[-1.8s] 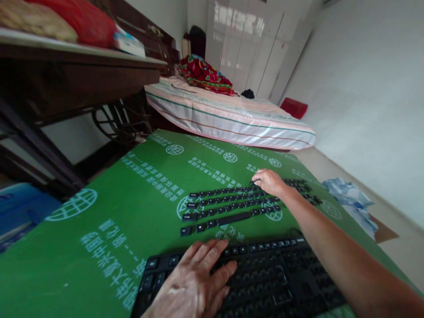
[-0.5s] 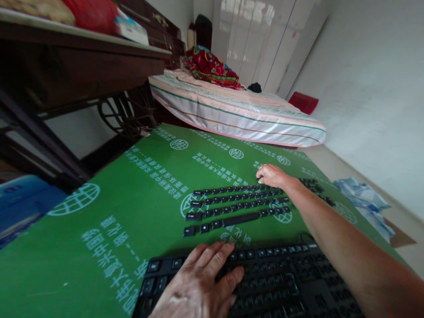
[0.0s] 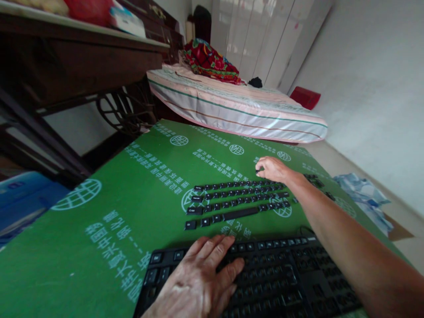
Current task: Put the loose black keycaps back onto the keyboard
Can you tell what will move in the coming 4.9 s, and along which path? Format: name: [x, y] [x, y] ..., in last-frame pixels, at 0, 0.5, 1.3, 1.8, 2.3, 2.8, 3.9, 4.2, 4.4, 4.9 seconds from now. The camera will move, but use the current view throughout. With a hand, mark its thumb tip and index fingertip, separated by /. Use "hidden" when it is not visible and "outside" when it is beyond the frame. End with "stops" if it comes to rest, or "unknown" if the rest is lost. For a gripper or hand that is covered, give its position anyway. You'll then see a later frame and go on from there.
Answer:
small black keycap: [260, 170] [259, 253] [254, 263] [253, 262] [257, 259] hidden hidden [256, 261] stops
left hand: [224, 282]/[244, 262] [236, 285]/[246, 263] [238, 287]/[245, 262] [239, 287]/[246, 261] [245, 296]/[253, 267] [248, 295]/[256, 265] [249, 293]/[255, 265] [246, 290]/[247, 254] [239, 279]/[239, 249] [237, 274]/[239, 252]
right hand: [258, 175]/[257, 174] [261, 254]/[257, 257] [256, 263]/[251, 266] [257, 261]/[252, 266] [257, 262]/[252, 266] [258, 261]/[254, 268] [259, 261]/[257, 270] stops

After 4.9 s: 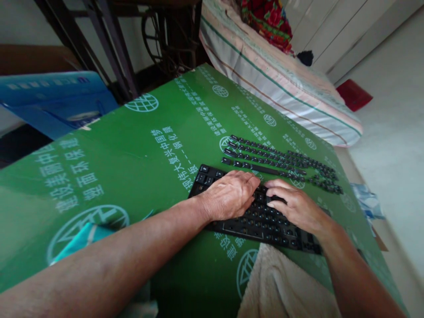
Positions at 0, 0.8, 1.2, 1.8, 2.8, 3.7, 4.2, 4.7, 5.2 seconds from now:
left hand: [253, 198]/[258, 187] [260, 208]/[269, 200] [261, 207]/[267, 201] [259, 205]/[266, 200] [255, 202]/[261, 186] [253, 157]/[246, 152] [243, 145]/[238, 145] [243, 148]/[236, 149] [240, 148]/[235, 149]
right hand: [270, 200]/[265, 201] [270, 200]/[264, 203] [268, 200]/[265, 204] [274, 201]/[269, 198] [300, 203]/[295, 198] [261, 213]/[261, 200] [255, 213]/[256, 198] [252, 212]/[255, 195] [250, 211]/[253, 194]

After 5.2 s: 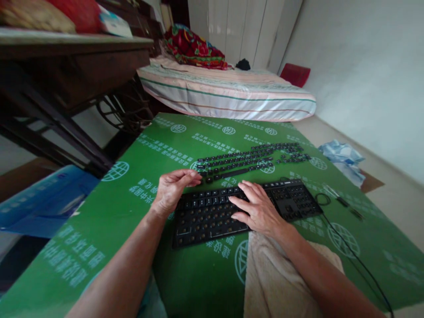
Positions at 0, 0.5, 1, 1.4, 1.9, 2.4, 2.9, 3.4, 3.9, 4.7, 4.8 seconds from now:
right hand: [234, 214]/[230, 200] [235, 211]/[235, 199] [237, 206]/[239, 200] [243, 197]/[244, 188] [235, 201]/[239, 188] [253, 188]/[258, 177] [269, 188]/[270, 179] [281, 187]/[280, 179] [294, 182]/[292, 176] [313, 182]/[309, 181] [313, 183]/[309, 181]

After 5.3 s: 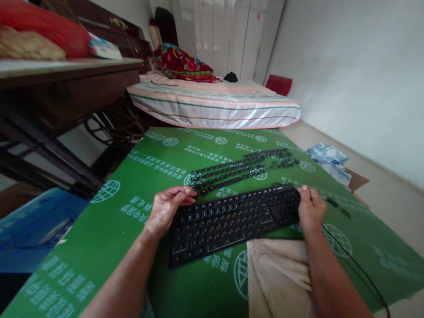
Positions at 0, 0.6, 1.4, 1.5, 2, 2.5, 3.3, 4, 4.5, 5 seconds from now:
small black keycap: hidden hidden hidden hidden hidden [244, 156] [241, 155] [241, 199] [230, 210] [233, 211]
left hand: [192, 190]/[192, 190] [191, 190]/[192, 191] [175, 186]/[177, 189] [173, 185]/[175, 189] [178, 186]/[179, 194] stops
right hand: [304, 188]/[299, 186] [300, 188]/[296, 186] [291, 189]/[290, 189] [288, 187]/[288, 187] [256, 165]/[253, 167] [246, 157]/[242, 159] [240, 156]/[237, 158] [244, 200]/[238, 199] [237, 211]/[230, 203] [236, 212]/[232, 205]

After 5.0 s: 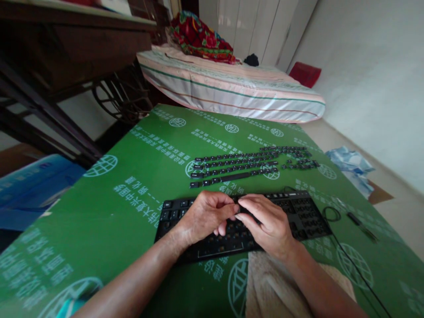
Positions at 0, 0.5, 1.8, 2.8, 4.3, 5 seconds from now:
small black keycap: [237, 213] [242, 214] [249, 207] [250, 207] [252, 200] hidden
left hand: [243, 207]/[237, 218] [246, 208]/[240, 219] [219, 187]/[221, 185] [242, 221]/[250, 213] [243, 219]/[251, 210] [219, 197]/[226, 186]
right hand: [240, 214]/[237, 206] [247, 214]/[241, 212] [249, 209]/[246, 207] [251, 207]/[246, 209] [257, 201]/[249, 200] [262, 207]/[246, 210]

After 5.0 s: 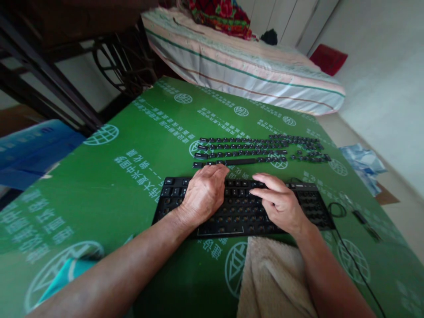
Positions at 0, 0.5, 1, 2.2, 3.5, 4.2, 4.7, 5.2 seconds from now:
left hand: [222, 179]/[229, 169] [220, 177]/[228, 170] [220, 177]/[228, 171] [233, 189]/[237, 183] stops
right hand: [265, 194]/[249, 195] [262, 194]/[246, 195] [256, 195]/[240, 195] [276, 179]/[268, 174] [274, 175]/[266, 171] [279, 143]/[273, 144] [271, 136]/[267, 138] [269, 138]/[264, 137]

